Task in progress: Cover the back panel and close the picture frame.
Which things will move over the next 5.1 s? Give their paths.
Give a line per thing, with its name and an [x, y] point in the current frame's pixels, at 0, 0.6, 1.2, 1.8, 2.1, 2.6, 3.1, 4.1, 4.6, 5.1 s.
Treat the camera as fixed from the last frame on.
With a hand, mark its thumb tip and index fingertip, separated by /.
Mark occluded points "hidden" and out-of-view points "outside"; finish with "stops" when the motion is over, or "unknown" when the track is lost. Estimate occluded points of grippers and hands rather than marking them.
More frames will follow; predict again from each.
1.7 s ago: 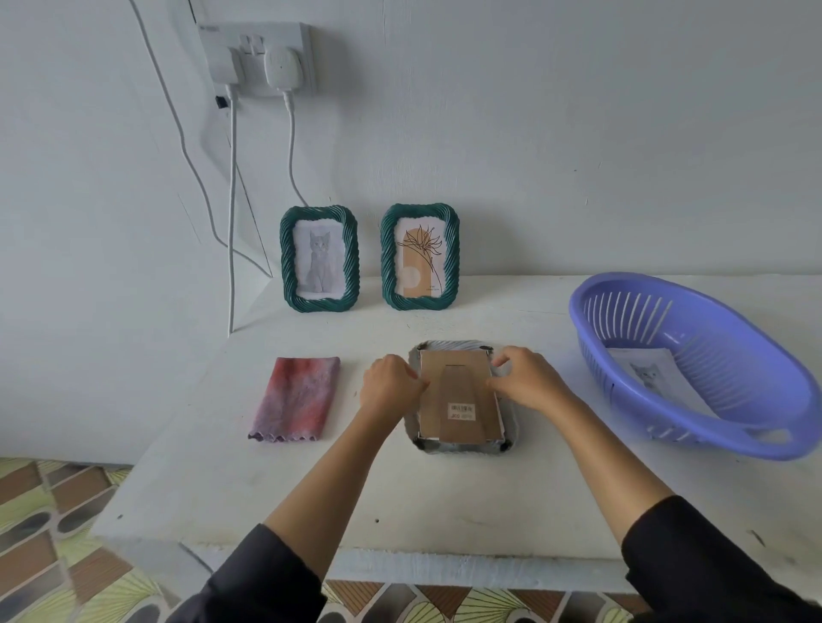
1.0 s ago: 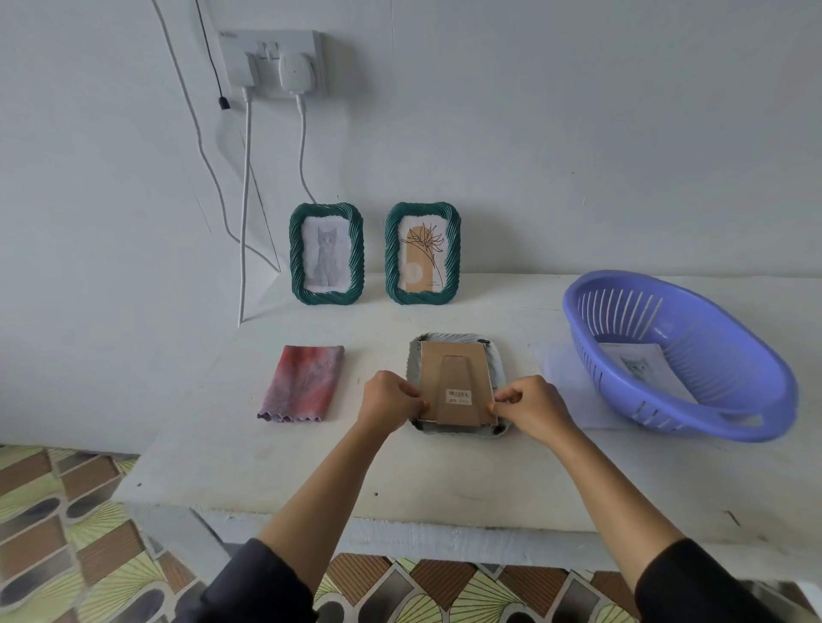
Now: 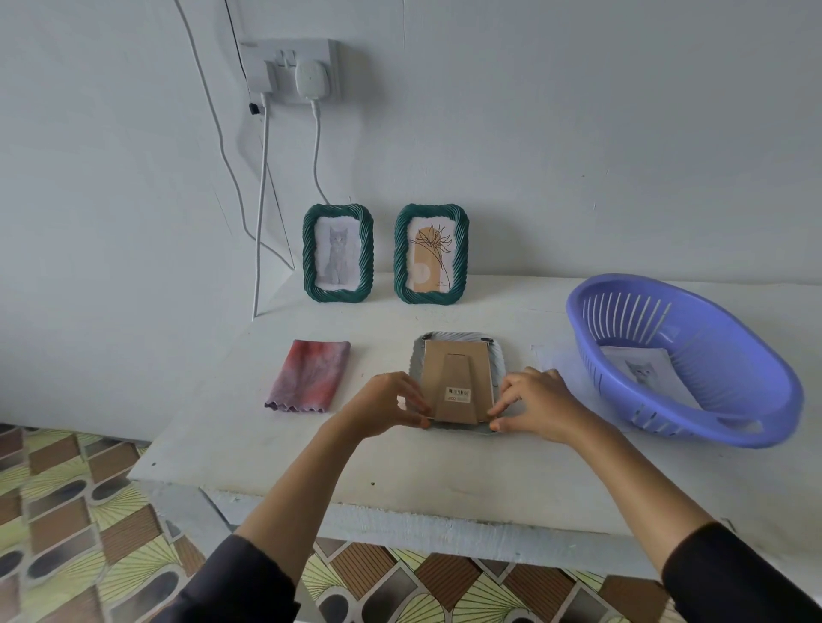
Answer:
gray rope-pattern picture frame: [457, 382] [458, 383] [458, 381] [461, 386] [465, 390] [464, 389] [461, 387] [471, 357] [436, 374] [445, 386]
left hand: [428, 425]/[429, 409] [435, 412]/[436, 405] [430, 408]/[421, 406] [425, 334]/[424, 327] [430, 335]/[432, 330] [428, 340]/[433, 340] [417, 334]/[423, 328] [450, 299]/[453, 298] [408, 346]/[404, 338] [409, 364]/[410, 358]
right hand: [485, 421]/[483, 409] [493, 419]/[518, 434] [488, 410]/[500, 421] [483, 336]/[484, 331] [482, 341]/[484, 340] [487, 342]/[481, 348] [490, 335]/[483, 331] [473, 298]/[471, 299] [467, 357]/[467, 345] [474, 366]/[481, 343]

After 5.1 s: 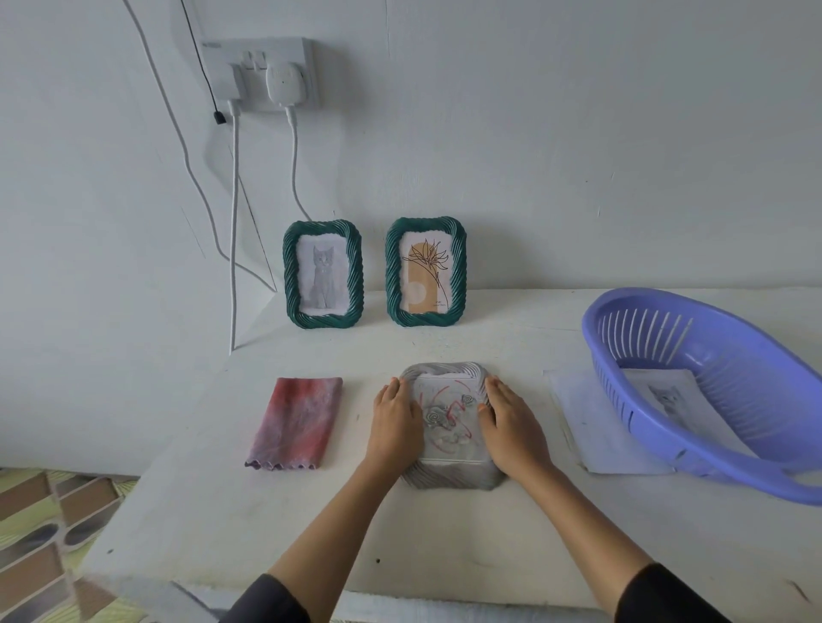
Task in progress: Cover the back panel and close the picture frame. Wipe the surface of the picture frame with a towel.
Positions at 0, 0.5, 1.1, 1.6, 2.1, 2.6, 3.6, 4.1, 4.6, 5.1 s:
gray rope-pattern picture frame: [452, 424] [449, 425] [446, 445] [451, 426] stops
pink and purple towel: [297, 423] [301, 424] [434, 384] [452, 374] [474, 441] [480, 439] [471, 436] [471, 435] [484, 355] [352, 394]
left hand: [410, 401]/[410, 392] [338, 397]/[282, 379] [423, 308]/[415, 329] [403, 379]/[404, 361] [406, 379]/[409, 362] [409, 380]/[408, 362] [410, 380]/[408, 362] [407, 380]/[409, 362] [406, 346]/[407, 350] [340, 357]/[346, 359]
right hand: [483, 401]/[488, 372] [485, 401]/[489, 375] [407, 345]/[411, 348] [465, 378]/[430, 348] [478, 449]/[428, 441] [490, 444]/[443, 439] [457, 448]/[428, 442] [460, 441]/[425, 438] [482, 347]/[468, 326] [482, 380]/[487, 363]

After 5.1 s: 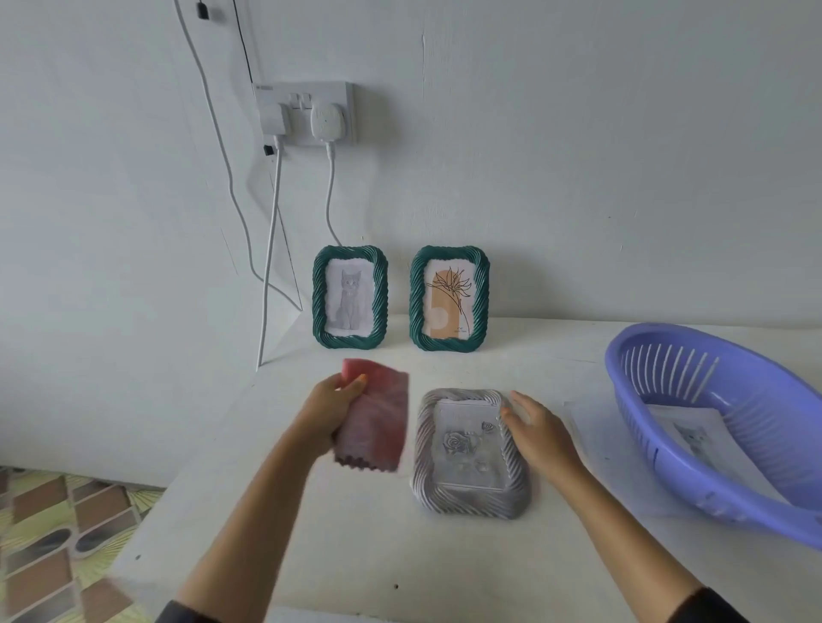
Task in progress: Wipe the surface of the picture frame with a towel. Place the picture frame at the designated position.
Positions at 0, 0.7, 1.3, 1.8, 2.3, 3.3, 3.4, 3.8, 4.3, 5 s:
gray rope-pattern picture frame: [469, 451] [470, 450] [471, 450] [489, 389] [579, 279] [557, 300] stops
pink and purple towel: [372, 415] [343, 444] [319, 435] stops
left hand: [365, 378]/[370, 380] [358, 413]/[344, 388] [438, 437]/[415, 428] [451, 383]/[439, 361] [542, 287]/[537, 269] [527, 311]/[520, 296] [529, 310]/[520, 297] [520, 314]/[519, 303] stops
right hand: [503, 408]/[508, 391] [503, 427]/[511, 401] [502, 443]/[522, 456] [527, 394]/[528, 393] [610, 278]/[605, 268] [581, 303]/[587, 296] [583, 306]/[586, 298] [588, 316]/[586, 305] stops

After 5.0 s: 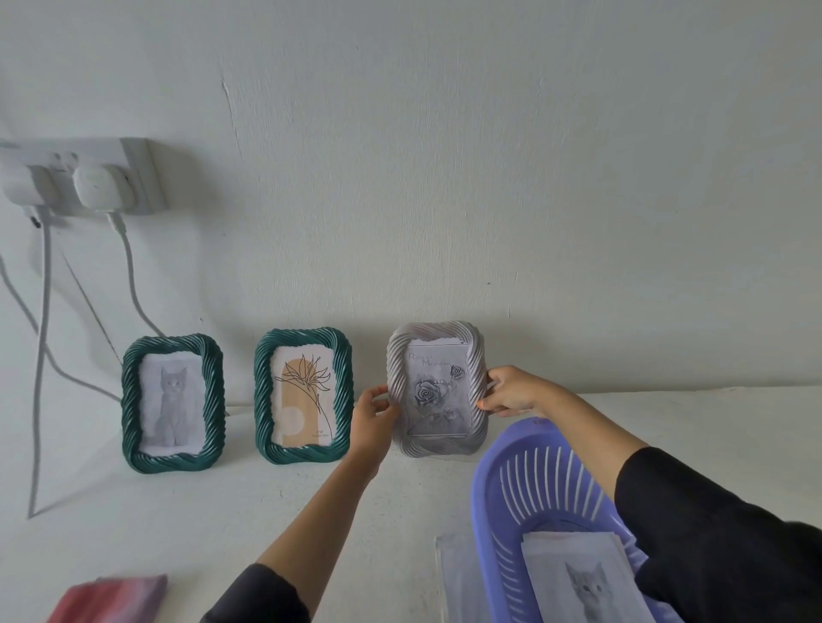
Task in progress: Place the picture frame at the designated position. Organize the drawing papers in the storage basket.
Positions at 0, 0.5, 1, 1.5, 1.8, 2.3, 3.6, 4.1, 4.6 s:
purple plastic basket: [573, 534] [573, 534] [573, 534] [612, 522] [605, 515] [600, 515] [585, 510] [581, 510] [570, 497]
translucent white sheet: [461, 579] [461, 579] [461, 579] [461, 579] [505, 592] [501, 580] hidden hidden hidden
cat drawing paper: [584, 583] [584, 583] [584, 583] [584, 583] [584, 583] [584, 583] [596, 610] [592, 616] [592, 616]
left hand: [394, 404]/[391, 392] [395, 403]/[387, 387] [397, 416]/[386, 395] [454, 604]/[427, 590] outside/[442, 595] [505, 622]/[478, 612] [494, 572]/[478, 511] [497, 555]/[473, 503] [480, 544]/[469, 500]
right hand: [475, 404]/[473, 391] [477, 408]/[473, 399] [486, 389]/[503, 371] [466, 533]/[477, 488] [465, 573]/[473, 498] [470, 571]/[473, 494] [611, 590]/[632, 532] [639, 551]/[633, 529] [706, 543]/[678, 483]

